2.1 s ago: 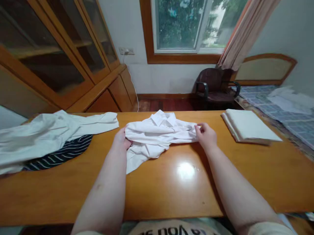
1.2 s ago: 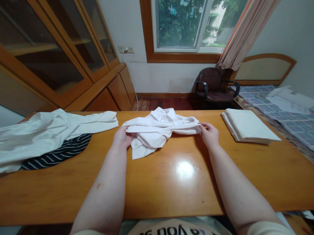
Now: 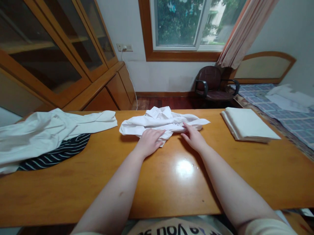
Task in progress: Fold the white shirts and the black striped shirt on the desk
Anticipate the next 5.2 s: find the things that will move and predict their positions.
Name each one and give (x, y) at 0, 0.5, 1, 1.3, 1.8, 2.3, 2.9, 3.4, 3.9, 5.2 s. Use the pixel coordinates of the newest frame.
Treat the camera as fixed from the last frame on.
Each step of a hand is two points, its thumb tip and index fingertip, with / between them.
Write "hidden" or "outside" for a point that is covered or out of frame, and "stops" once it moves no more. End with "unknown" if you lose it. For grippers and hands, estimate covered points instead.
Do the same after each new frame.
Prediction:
white collared button-up shirt: (162, 125) (165, 126) (164, 127) (165, 126) (164, 127) (162, 127) (165, 130) (164, 133) stops
left hand: (162, 142)/(166, 133) (153, 138)/(156, 140) (141, 128)/(136, 134) (142, 128)/(137, 135) (146, 130)/(139, 136) (112, 122)/(113, 126) (140, 127)/(141, 125) (141, 131)/(136, 130) (146, 130)/(139, 122) (141, 128)/(142, 122)
right hand: (183, 134)/(182, 123) (189, 129)/(188, 130) (205, 122)/(206, 123) (215, 123)/(228, 117) (182, 135)/(182, 136) (194, 126)/(193, 128) (195, 129)/(195, 131) (187, 131)/(193, 138) (191, 127)/(196, 119) (192, 131)/(205, 115)

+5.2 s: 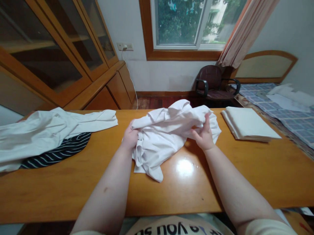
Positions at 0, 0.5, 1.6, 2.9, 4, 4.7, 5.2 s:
white collared button-up shirt: (164, 133) (156, 136) (154, 139) (164, 141) (164, 141) (165, 140) (166, 144)
left hand: (140, 127)/(142, 121) (135, 125)/(124, 118) (151, 129)/(152, 129) (155, 135)/(156, 134) (151, 136)/(148, 139) (153, 134)/(149, 126) (152, 142)/(149, 140)
right hand: (191, 130)/(205, 114) (179, 142)/(177, 130) (180, 135)/(178, 132) (189, 126)/(185, 128) (188, 133)/(185, 132) (179, 145)/(178, 133) (178, 139)/(179, 132)

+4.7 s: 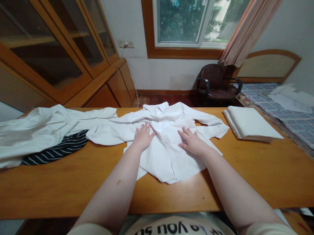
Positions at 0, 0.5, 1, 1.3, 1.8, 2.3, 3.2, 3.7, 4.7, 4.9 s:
white collared button-up shirt: (166, 138) (167, 143) (169, 139) (169, 138) (168, 139) (167, 142) (169, 144) (169, 149) (169, 157) (170, 159)
left hand: (154, 133)/(150, 125) (153, 141)/(150, 138) (156, 134)/(153, 125) (157, 133)/(153, 123) (148, 131)/(151, 129) (142, 149)/(145, 139) (167, 141)/(165, 129) (168, 149)/(167, 136) (167, 159)/(166, 144) (169, 156)/(166, 144)
right hand: (180, 144)/(179, 132) (179, 138)/(180, 131) (182, 136)/(183, 128) (180, 137)/(184, 126) (180, 135)/(184, 124) (179, 134)/(183, 124) unknown

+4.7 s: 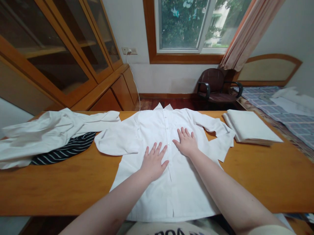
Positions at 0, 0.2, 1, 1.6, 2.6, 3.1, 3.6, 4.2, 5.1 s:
white collared button-up shirt: (169, 159) (170, 161) (170, 162) (168, 164) stops
left hand: (167, 161)/(167, 147) (169, 158)/(167, 146) (173, 139)/(170, 128) (173, 143)/(168, 131) (122, 133)/(112, 132) (109, 139)/(102, 136) (125, 124)/(126, 123) (160, 141)/(162, 134) (150, 144)/(151, 137)

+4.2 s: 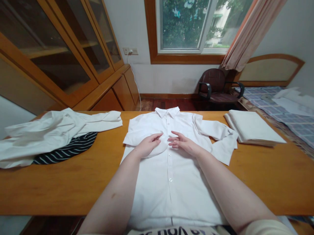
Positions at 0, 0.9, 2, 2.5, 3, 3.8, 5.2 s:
left hand: (162, 141)/(164, 134) (151, 144)/(153, 137) (155, 138)/(154, 132) (155, 140)/(154, 132) (156, 145)/(156, 134) unknown
right hand: (174, 141)/(171, 132) (169, 152)/(165, 135) (177, 146)/(179, 141) (181, 148)/(181, 145) (180, 155)/(187, 149) (186, 142)/(191, 146) (188, 149)/(192, 151)

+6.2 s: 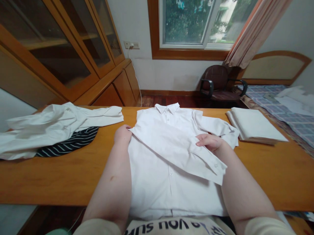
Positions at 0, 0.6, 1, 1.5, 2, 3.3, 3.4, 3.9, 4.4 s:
left hand: (131, 131)/(131, 129) (130, 131)/(131, 128) (130, 131)/(131, 129) (130, 132)/(131, 130) (130, 132)/(132, 130) (131, 127)/(131, 129) (135, 126)/(134, 127) (146, 132)/(143, 124) (137, 114)/(140, 113)
right hand: (196, 146)/(194, 148) (187, 146)/(191, 150) (194, 155)/(197, 160) (198, 167)/(204, 172) (180, 141)/(182, 144) stops

